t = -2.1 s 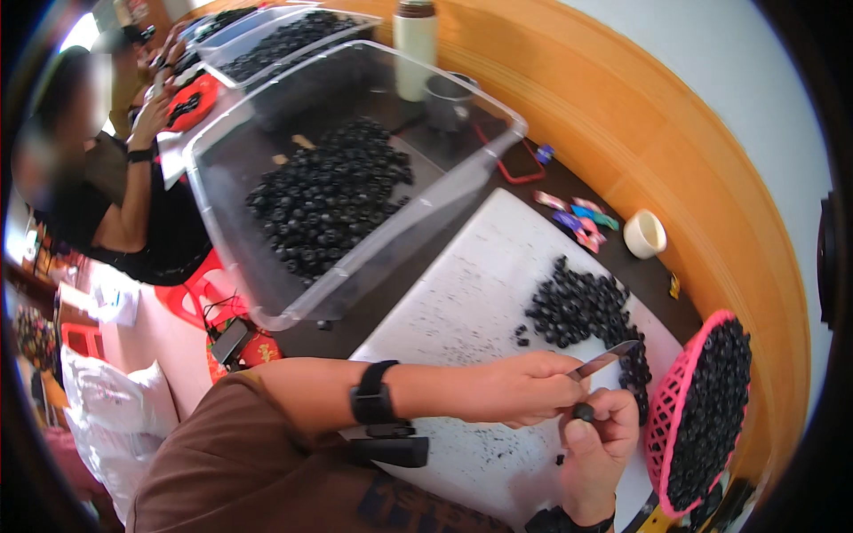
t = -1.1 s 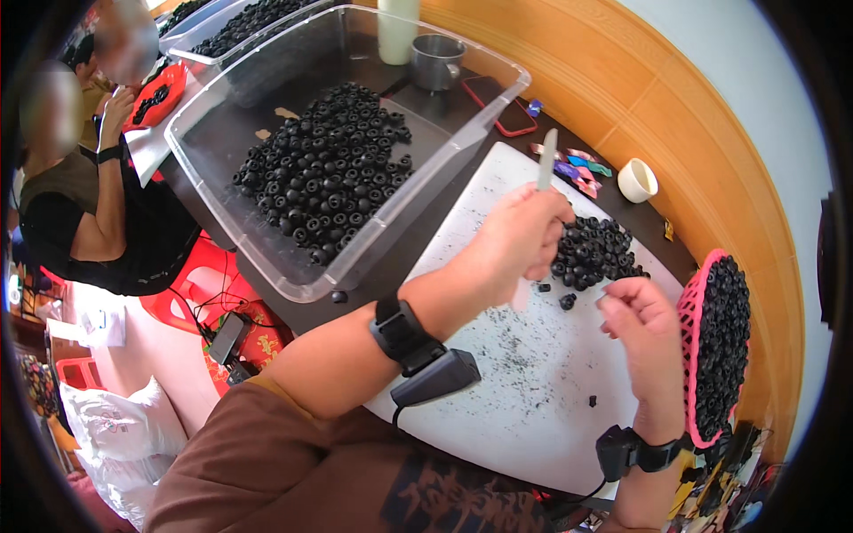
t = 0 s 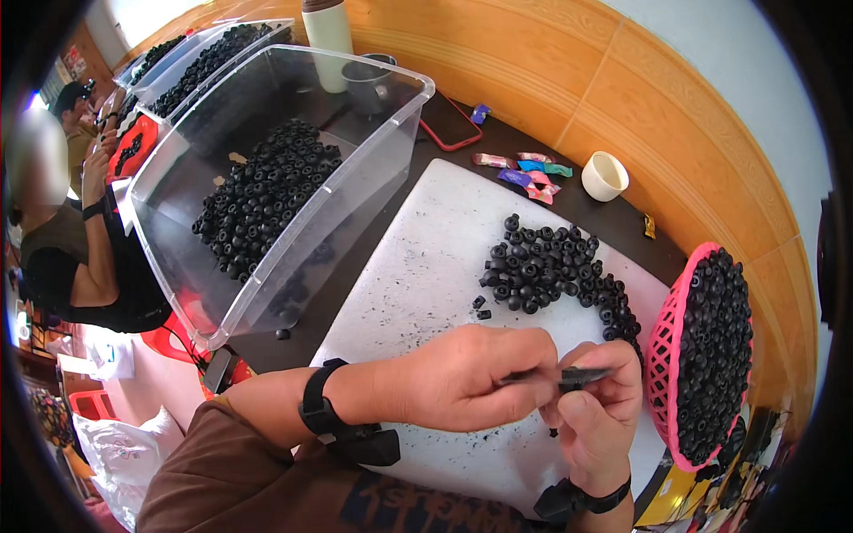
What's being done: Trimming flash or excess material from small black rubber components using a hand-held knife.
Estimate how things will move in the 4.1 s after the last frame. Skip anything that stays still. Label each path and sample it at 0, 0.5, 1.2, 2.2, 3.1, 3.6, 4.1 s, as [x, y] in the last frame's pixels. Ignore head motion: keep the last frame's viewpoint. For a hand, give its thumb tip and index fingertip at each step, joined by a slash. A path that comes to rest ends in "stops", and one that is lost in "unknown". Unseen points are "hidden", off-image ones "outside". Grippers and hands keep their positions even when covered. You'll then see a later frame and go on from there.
small knife with pink handle: [549, 377] [548, 382] [549, 368] [541, 403] [544, 388] [541, 408] [538, 417]
small black rubber component: [569, 384] [562, 389] [557, 391] [568, 392] [555, 427] [577, 409] [570, 409]
left hand: [537, 390]/[539, 380] [538, 396]/[539, 389] [537, 384]/[536, 388] [532, 400]/[539, 374] [529, 379]/[530, 352] [532, 398]/[537, 377] [533, 410]/[542, 382]
right hand: [559, 406]/[582, 364] [572, 397]/[577, 366] [544, 407]/[560, 384] [558, 413]/[579, 379] [532, 456]/[559, 420] [559, 428]/[580, 398] [557, 415]/[583, 392]

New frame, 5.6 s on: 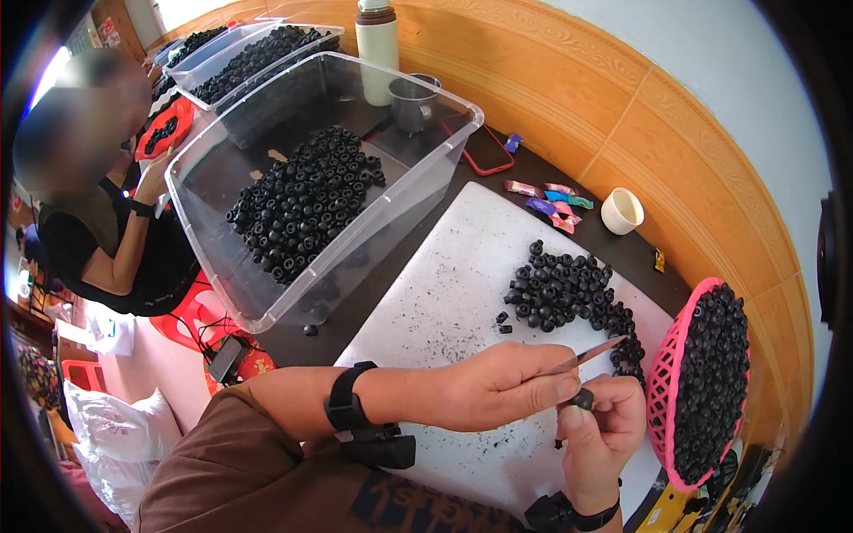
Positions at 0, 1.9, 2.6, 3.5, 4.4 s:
small knife with pink handle: [566, 365] [468, 232] [509, 267] [559, 332] [551, 350]
small black rubber component: hidden hidden [538, 328] [575, 375] [578, 375]
left hand: [573, 387]/[551, 399] [493, 236]/[493, 249] [528, 281]/[527, 293] [559, 364]/[551, 371] [560, 373]/[554, 370]
right hand: [564, 410]/[589, 394] [553, 338]/[562, 321] [541, 339]/[547, 326] [554, 390]/[581, 367] [562, 392]/[587, 366]

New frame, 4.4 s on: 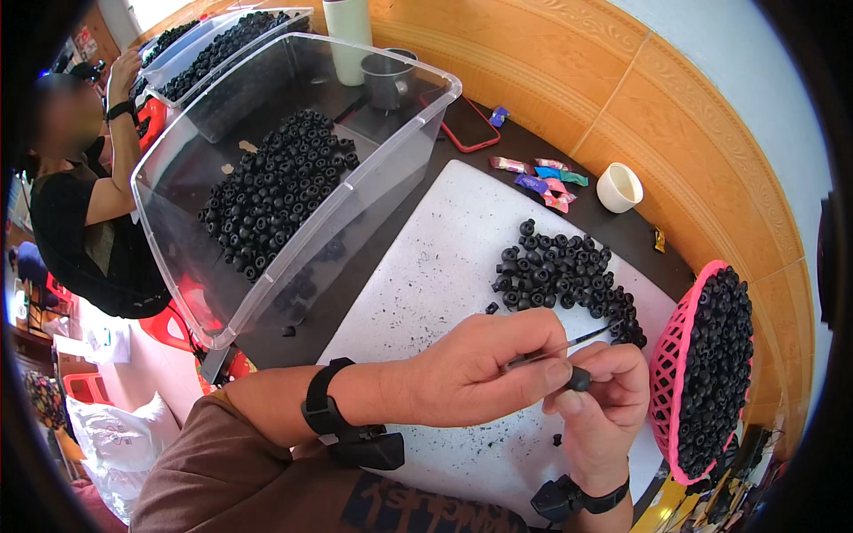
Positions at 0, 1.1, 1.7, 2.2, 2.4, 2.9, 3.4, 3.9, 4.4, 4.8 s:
small knife with pink handle: [546, 352] [551, 359] [558, 397] [545, 302] [544, 290] [563, 356] [558, 393] [557, 404] [547, 340] [553, 328]
small black rubber component: [577, 378] [585, 378] [586, 383] [590, 405] [591, 398] [584, 385] [585, 386] [586, 390] [563, 441] [580, 401]
left hand: [557, 379]/[551, 374] [540, 377]/[558, 350] [540, 399]/[556, 366] [530, 311]/[529, 303] [537, 313]/[541, 315] [567, 387]/[553, 385] [547, 394]/[550, 376] [547, 399]/[550, 375] [550, 360]/[539, 341] [547, 344]/[541, 349]
right hand: [560, 398]/[588, 368] [600, 386]/[573, 371] [592, 395]/[574, 375] [597, 418]/[582, 399] [603, 411]/[586, 391] [579, 402]/[582, 377] [580, 406]/[583, 377] [582, 403]/[583, 381] [562, 442]/[561, 412] [576, 417]/[581, 393]

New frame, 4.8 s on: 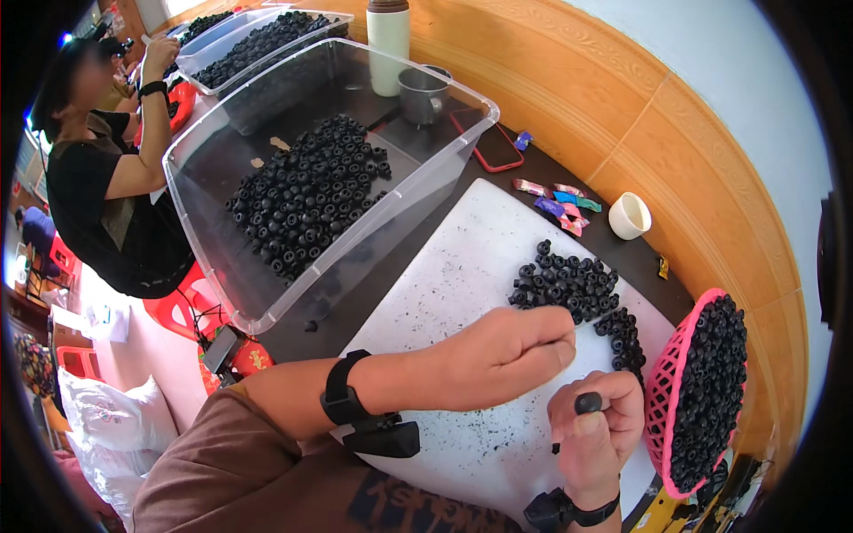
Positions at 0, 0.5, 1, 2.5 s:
small knife with pink handle: [566, 336] [578, 368] [572, 365] [553, 366]
left hand: [561, 350]/[554, 355] [580, 399]/[566, 402] [572, 395]/[570, 399] [547, 381]/[544, 371]
right hand: [584, 416]/[588, 396] [595, 410]/[594, 388] [584, 412]/[588, 391] outside

